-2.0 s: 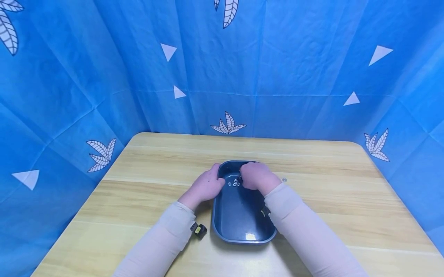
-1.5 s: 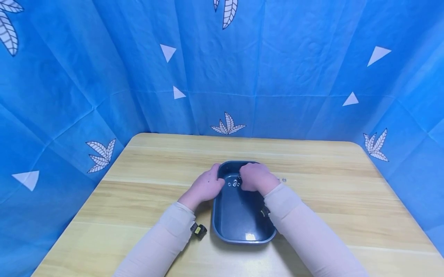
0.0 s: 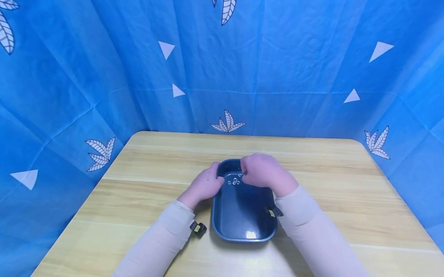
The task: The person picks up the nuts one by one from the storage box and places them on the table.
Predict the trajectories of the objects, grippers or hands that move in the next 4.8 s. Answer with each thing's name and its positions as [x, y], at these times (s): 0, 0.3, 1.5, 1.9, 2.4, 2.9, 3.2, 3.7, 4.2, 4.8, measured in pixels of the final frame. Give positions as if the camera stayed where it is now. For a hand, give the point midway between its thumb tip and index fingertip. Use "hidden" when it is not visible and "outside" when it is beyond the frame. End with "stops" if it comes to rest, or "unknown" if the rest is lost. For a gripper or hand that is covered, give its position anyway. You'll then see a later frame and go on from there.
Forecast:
right hand: [244, 177] [249, 175] [284, 177] [291, 180] [292, 179] [289, 179] [289, 180] [281, 174] [266, 171] [246, 171]

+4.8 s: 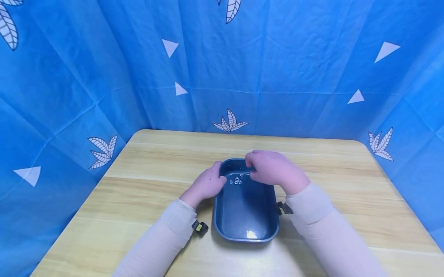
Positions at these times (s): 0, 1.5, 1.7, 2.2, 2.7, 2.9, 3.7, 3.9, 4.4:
right hand: [249, 171] [236, 179] [235, 181] [233, 182] [232, 182] [233, 183] [236, 182] [237, 183] [239, 185]

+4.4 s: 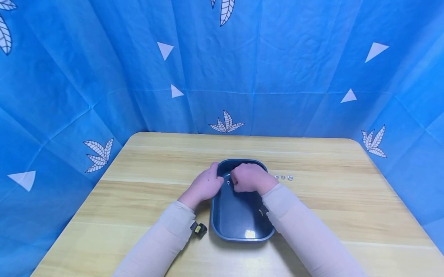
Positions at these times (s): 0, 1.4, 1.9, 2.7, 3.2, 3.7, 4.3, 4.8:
right hand: [236, 185] [236, 176] [242, 172] [265, 163] [281, 160] [293, 161] [295, 165] [298, 170]

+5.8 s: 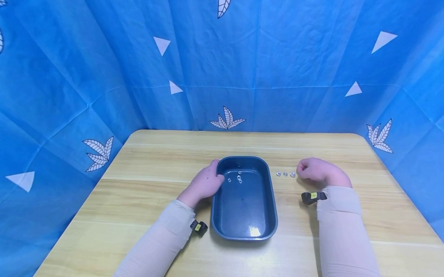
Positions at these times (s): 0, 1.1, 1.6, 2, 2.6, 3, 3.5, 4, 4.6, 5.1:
right hand: [299, 176] [297, 171] [298, 163] [291, 162] [277, 161] [264, 162] [246, 165] [237, 171] [236, 179] [238, 182]

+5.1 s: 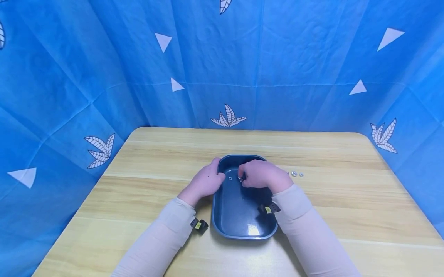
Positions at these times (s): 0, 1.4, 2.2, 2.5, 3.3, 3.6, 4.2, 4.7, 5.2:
right hand: [239, 181] [244, 184] [248, 188] [246, 188] [245, 180] [251, 176] [267, 165] [277, 167] [282, 174]

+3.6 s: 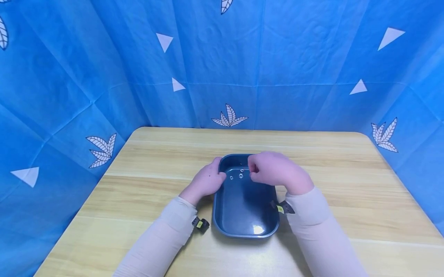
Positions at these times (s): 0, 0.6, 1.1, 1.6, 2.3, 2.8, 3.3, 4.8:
right hand: [252, 175] [269, 164] [278, 166] [283, 173] [285, 178] [284, 178] [283, 176] [263, 162]

